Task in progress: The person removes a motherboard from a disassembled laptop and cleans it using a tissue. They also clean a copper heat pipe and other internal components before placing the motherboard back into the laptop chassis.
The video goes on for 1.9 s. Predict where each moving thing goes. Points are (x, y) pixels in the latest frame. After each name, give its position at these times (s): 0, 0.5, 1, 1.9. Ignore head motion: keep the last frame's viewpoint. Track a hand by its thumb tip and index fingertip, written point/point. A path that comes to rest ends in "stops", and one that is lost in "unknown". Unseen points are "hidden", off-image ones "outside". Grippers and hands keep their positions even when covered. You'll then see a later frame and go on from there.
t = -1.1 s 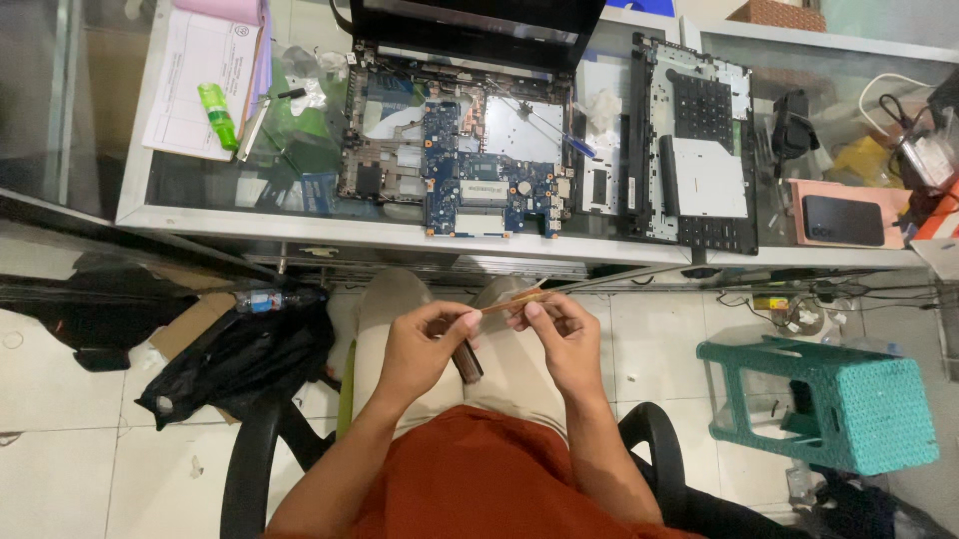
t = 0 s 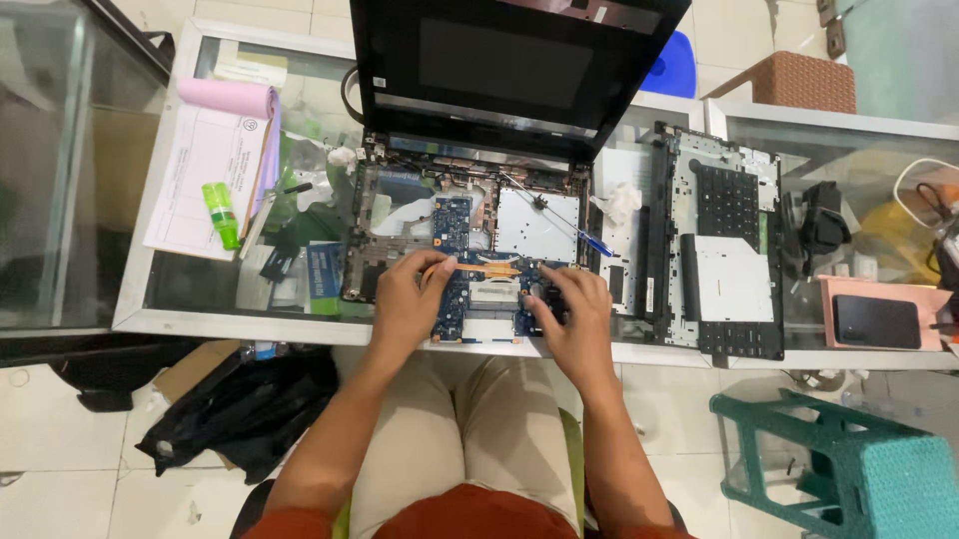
right hand: (528, 301)/(540, 270) (510, 287)/(518, 254) (508, 279)/(510, 256) (508, 279)/(510, 257)

